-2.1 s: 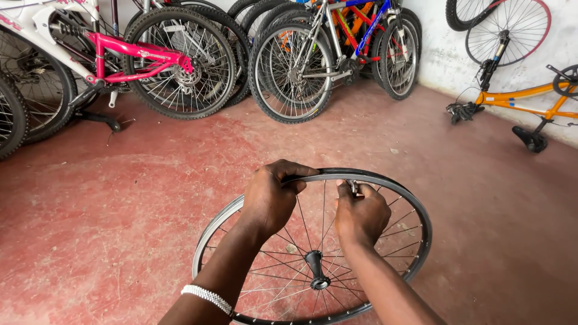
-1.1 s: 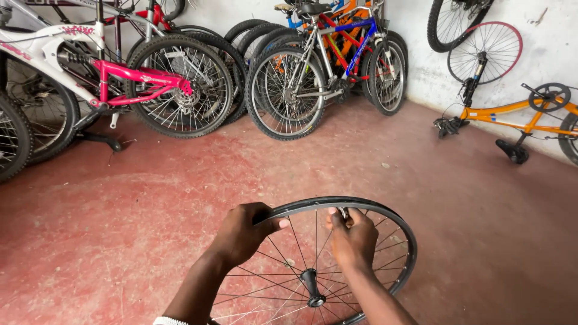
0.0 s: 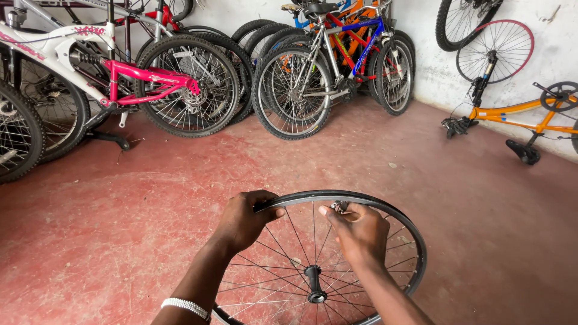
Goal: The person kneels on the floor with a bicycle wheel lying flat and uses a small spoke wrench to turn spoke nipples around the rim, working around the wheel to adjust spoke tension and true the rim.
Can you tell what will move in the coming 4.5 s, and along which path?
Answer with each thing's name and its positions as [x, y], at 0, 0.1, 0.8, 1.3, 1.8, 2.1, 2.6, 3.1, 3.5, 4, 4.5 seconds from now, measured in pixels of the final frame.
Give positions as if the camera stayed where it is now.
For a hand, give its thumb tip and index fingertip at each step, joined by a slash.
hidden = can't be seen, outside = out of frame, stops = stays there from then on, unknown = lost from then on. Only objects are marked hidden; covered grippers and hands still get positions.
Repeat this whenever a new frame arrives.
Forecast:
small round metal spoke wrench: [339, 208] [340, 208] [343, 207] [339, 205] [334, 225] [357, 219] [350, 205] [349, 202] [352, 201] [351, 198] [346, 195]
left hand: [282, 214]/[279, 209] [282, 215]/[279, 210] [284, 213]/[283, 207] [281, 211]/[280, 206] [278, 208]/[276, 200] [278, 206]/[276, 198] [276, 206]/[274, 203] [283, 200]/[281, 195] [283, 199]/[281, 195] [282, 198]/[280, 194] [278, 200]/[275, 196]
right hand: [320, 214]/[334, 216] [321, 210]/[338, 219] [335, 204]/[345, 226] [333, 208]/[342, 217] [334, 225]/[339, 226] [360, 221]/[363, 221] [347, 217]/[346, 205] [339, 199]/[342, 199] [336, 198]/[343, 204] [338, 194]/[344, 201] [350, 198]/[341, 193]

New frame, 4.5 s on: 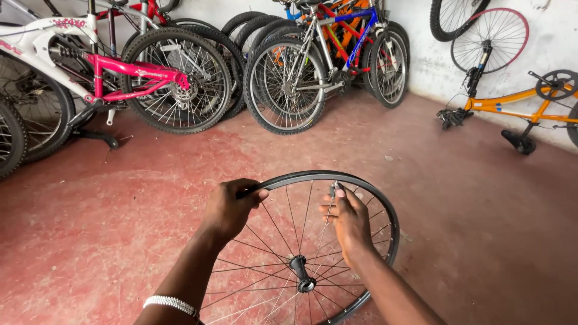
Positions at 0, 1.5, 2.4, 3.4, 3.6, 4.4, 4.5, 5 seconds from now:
right hand: [341, 192]/[332, 187] [332, 195]/[328, 197] [331, 197]/[331, 204] [324, 195]/[332, 200] [332, 194]/[334, 197] [323, 193]/[332, 194] [333, 190]/[332, 193] [333, 192]/[326, 199]

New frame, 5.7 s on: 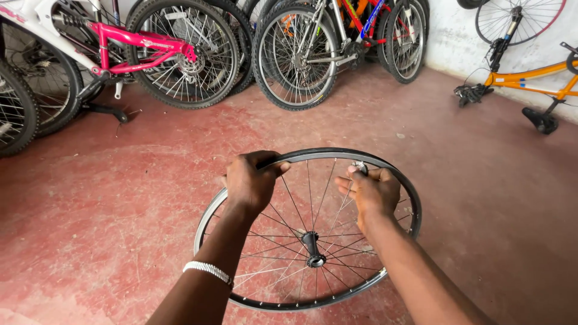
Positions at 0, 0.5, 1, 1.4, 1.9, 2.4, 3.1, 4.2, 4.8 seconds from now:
black bicycle wheel without tire: [310, 241] [310, 242] [313, 245] [314, 240] [310, 237] [316, 244] [293, 253] [314, 260] [307, 260]
small round metal spoke wrench: [359, 169] [359, 170] [377, 175] [371, 168] [368, 166] [370, 186] [333, 177] [328, 173] [324, 177]
left hand: [287, 167]/[284, 160] [289, 166]/[285, 159] [305, 168]/[302, 160] [301, 163]/[298, 158] [302, 161]/[297, 162] [297, 166]/[287, 162] [315, 168]/[309, 165] [295, 170]/[297, 166] [293, 174]/[294, 171]
right hand: [355, 168]/[369, 174] [350, 169]/[372, 174] [372, 171]/[370, 173] [356, 163]/[367, 171] [356, 167]/[364, 172] [368, 186]/[374, 186] [323, 179]/[327, 170] [314, 173]/[316, 172] [306, 182]/[321, 171]

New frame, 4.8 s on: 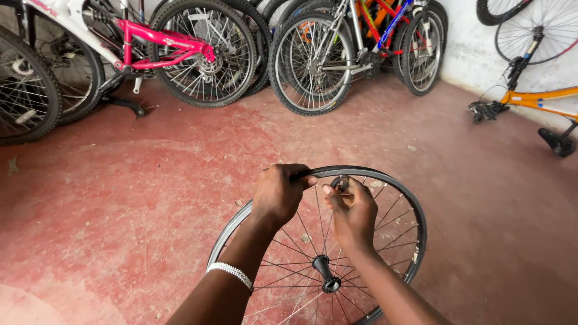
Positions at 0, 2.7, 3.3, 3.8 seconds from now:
black bicycle wheel without tire: [322, 265] [292, 291] [288, 271] [295, 267]
small round metal spoke wrench: [340, 184] hidden [326, 194] hidden
left hand: [312, 180]/[312, 176] [300, 198]/[299, 194] [305, 188]/[304, 189] [316, 192]/[315, 189]
right hand: [323, 188]/[338, 178] [330, 198]/[324, 195] [322, 195]/[322, 196] [331, 186]/[345, 189]

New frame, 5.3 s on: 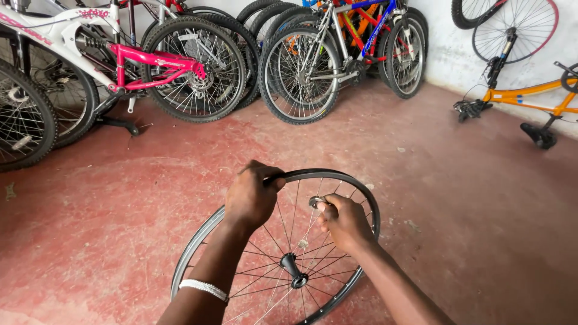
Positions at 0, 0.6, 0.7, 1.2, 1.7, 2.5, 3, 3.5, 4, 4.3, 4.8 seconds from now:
black bicycle wheel without tire: [289, 263] [295, 263] [298, 261] [290, 268] [287, 266] [290, 269] [294, 274] [293, 273] [292, 270] [294, 267] [294, 264]
small round metal spoke wrench: [317, 203] [322, 201] [325, 194] [316, 193] [316, 191] [311, 192] [315, 194] [317, 195] [311, 189] [315, 189] [311, 187]
left hand: [280, 183]/[284, 177] [285, 183]/[288, 177] [287, 182]/[290, 177] [298, 190]/[293, 187] [295, 185]/[294, 183] [288, 186]/[290, 182] [290, 193]/[290, 187] [292, 191]/[295, 187] [285, 187]/[287, 182] [291, 188]/[291, 180] [295, 186]/[299, 183]
right hand: [322, 208]/[317, 207] [325, 211]/[318, 195] [326, 203]/[317, 190] [299, 198]/[305, 197] [311, 205]/[309, 194] [297, 194]/[308, 197] [299, 195]/[310, 200] [302, 191]/[313, 197] [309, 197]/[322, 192] [300, 195]/[305, 187] [305, 183]/[313, 184]

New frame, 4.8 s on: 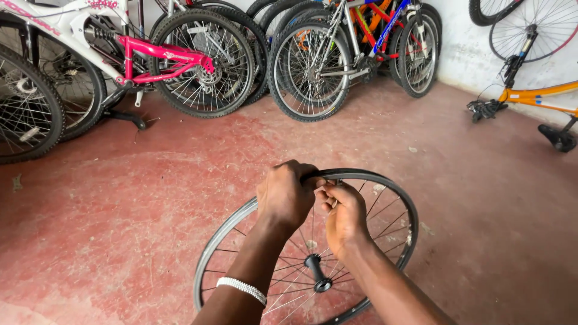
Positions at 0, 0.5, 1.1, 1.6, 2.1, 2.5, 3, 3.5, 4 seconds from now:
black bicycle wheel without tire: [313, 265] [320, 251] [321, 251] [319, 252] [320, 258] [314, 262] stops
small round metal spoke wrench: [329, 185] [331, 176] [335, 187] [350, 183] [341, 187] [329, 191] [333, 190] [338, 191] [337, 186]
left hand: [315, 184]/[319, 181] [308, 174]/[309, 171] [310, 176]/[308, 172] [303, 175]/[301, 173] [307, 180]/[299, 179] [312, 177]/[311, 172] stops
right hand: [323, 182]/[330, 183] [316, 197]/[326, 182] [322, 194]/[338, 181] [353, 189]/[349, 181] [347, 191]/[342, 183] [329, 201]/[327, 189] [334, 203]/[332, 183] [322, 195]/[326, 178] [331, 199]/[337, 179]

